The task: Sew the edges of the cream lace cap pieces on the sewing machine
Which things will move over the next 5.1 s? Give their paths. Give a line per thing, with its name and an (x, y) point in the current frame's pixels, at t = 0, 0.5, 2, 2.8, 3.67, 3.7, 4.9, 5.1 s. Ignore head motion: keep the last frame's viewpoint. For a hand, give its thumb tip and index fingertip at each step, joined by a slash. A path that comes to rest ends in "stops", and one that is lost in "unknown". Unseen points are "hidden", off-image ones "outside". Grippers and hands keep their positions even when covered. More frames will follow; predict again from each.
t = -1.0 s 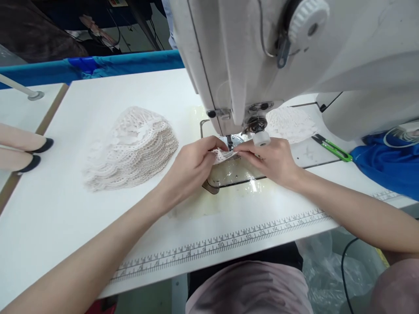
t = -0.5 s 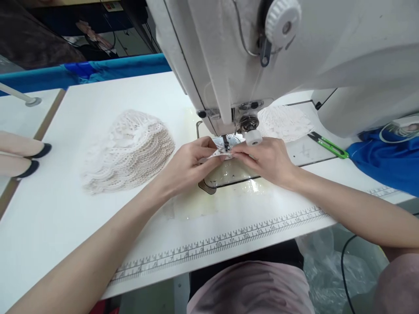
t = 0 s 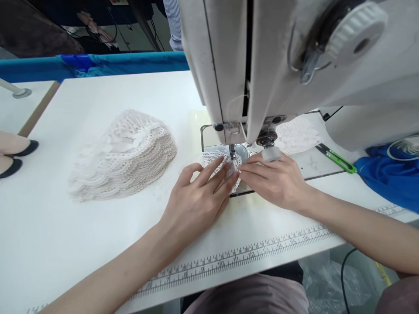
cream lace cap piece: (219, 164) (217, 159) (212, 146) (212, 144) (224, 169) (231, 174) (242, 171) (242, 170)
left hand: (226, 186)/(239, 176) (226, 178)/(239, 170) (234, 183)/(236, 165) (234, 181)/(236, 164) (219, 175)/(221, 169) (219, 177)/(221, 171) (224, 185)/(239, 175) (224, 184)/(240, 174)
right hand: (247, 172)/(243, 175) (250, 163)/(244, 171) (241, 170)/(240, 163) (243, 167)/(241, 162) (239, 180)/(237, 177) (242, 177)/(239, 178) (242, 167)/(243, 161) (242, 168)/(244, 163)

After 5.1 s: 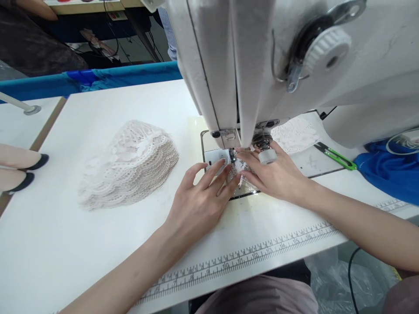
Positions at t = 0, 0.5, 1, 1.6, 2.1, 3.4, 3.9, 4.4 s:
cream lace cap piece: (243, 173) (245, 164) (242, 163) (243, 161) (243, 160) (242, 155) stops
left hand: (226, 187)/(241, 176) (226, 188)/(238, 177) (227, 189)/(237, 178) (227, 186)/(238, 174) (225, 187)/(242, 176) (223, 180)/(236, 171) (223, 176)/(234, 168) (224, 172)/(231, 160)
right hand: (242, 170)/(244, 165) (253, 174)/(242, 178) (250, 175)/(243, 179) (252, 174)/(240, 176) (251, 173)/(241, 174) (253, 172)/(237, 173) (252, 171)/(237, 169) (252, 168)/(236, 165)

